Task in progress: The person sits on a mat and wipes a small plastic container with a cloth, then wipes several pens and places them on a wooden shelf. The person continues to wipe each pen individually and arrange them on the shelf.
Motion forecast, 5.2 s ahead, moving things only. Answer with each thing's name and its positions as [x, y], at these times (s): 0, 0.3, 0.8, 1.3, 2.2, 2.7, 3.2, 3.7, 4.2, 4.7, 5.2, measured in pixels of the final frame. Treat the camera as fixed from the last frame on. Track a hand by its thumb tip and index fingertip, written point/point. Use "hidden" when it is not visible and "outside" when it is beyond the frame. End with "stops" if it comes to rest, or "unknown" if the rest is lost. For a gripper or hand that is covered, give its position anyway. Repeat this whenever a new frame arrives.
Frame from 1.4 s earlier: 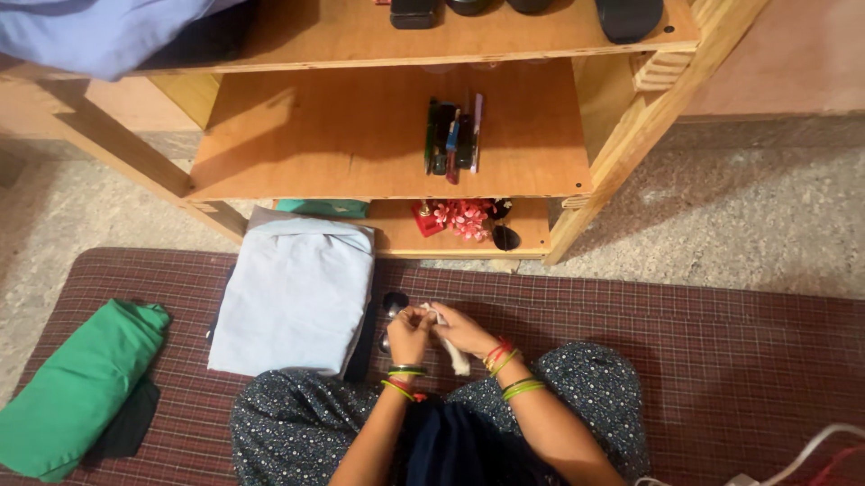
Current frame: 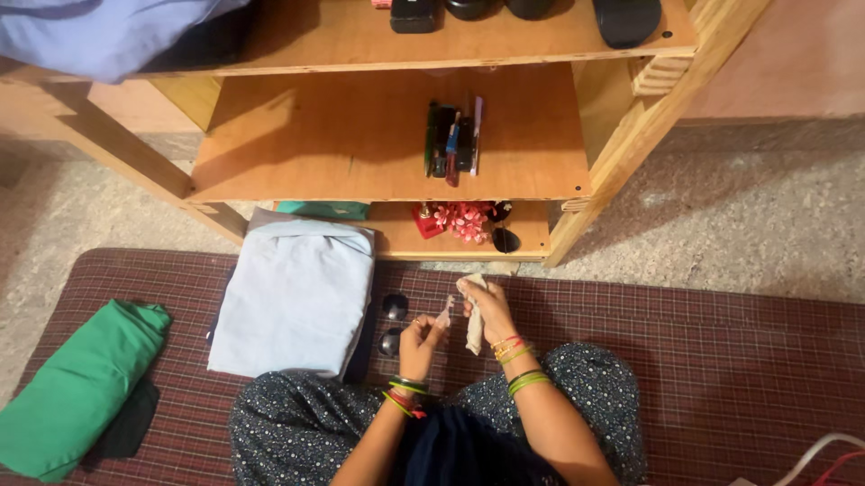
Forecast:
small beige cloth: [474, 317] [462, 325] [457, 329] [470, 314] [466, 314] [467, 315] [468, 306] [457, 306] [474, 299] [443, 307] [452, 299]
small metallic wristwatch: [446, 312] [439, 315] [433, 320] [410, 281] [431, 124] [438, 121] [443, 139] stops
dark sunglasses: [393, 324] [393, 324] [393, 324] [393, 324] [393, 324] [393, 324] [393, 324] [396, 317] [409, 324] [430, 319] [436, 322]
left hand: [441, 322]/[443, 328] [437, 321]/[434, 327] [436, 326]/[430, 320] [409, 292]/[408, 290] [423, 121]/[418, 122] [437, 110]/[419, 122] [427, 232]/[421, 235] [403, 335]/[387, 319] [397, 328]/[409, 326] [414, 326]/[415, 325] [421, 328]/[418, 306]
right hand: [461, 284]/[457, 287] [440, 299]/[439, 302] [438, 310]/[430, 309] [457, 286]/[454, 283] [462, 280]/[456, 284] [461, 281]/[455, 285] [483, 271]/[473, 267] [476, 273]/[467, 271] [489, 269]/[502, 261] [429, 306]/[437, 306] [431, 302]/[441, 292]

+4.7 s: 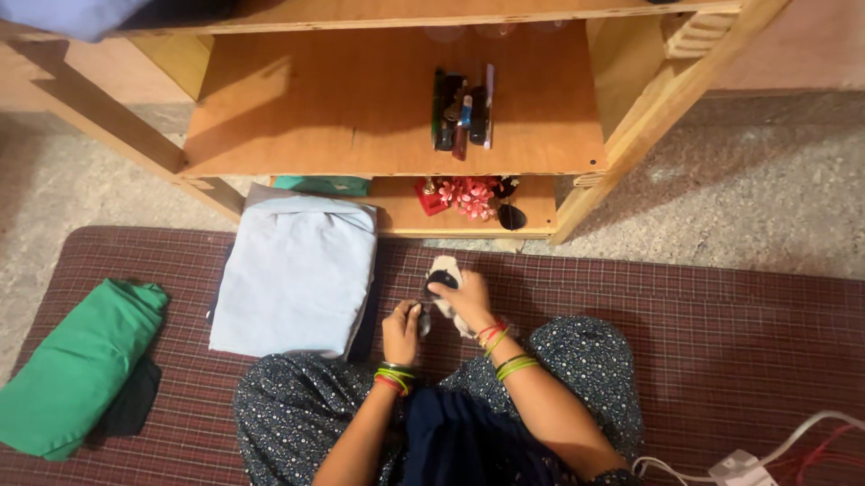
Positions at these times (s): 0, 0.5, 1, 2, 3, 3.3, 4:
small beige cloth: [447, 286] [456, 278] [394, 292] [434, 267] [416, 266] [398, 293] [402, 298]
dark sunglasses: [434, 298] [440, 301] [398, 283] [429, 281] [415, 286] hidden hidden
left hand: [418, 306]/[418, 305] [425, 308]/[422, 286] [383, 289]/[412, 271] [411, 289]/[445, 271] [380, 292]/[428, 270] [344, 280]/[405, 255] [382, 283]/[410, 263]
right hand: [432, 285]/[441, 285] [434, 282]/[445, 271] [401, 316]/[395, 284] [438, 278]/[427, 254] [416, 296]/[417, 256] [395, 339]/[384, 287] [405, 317]/[401, 274]

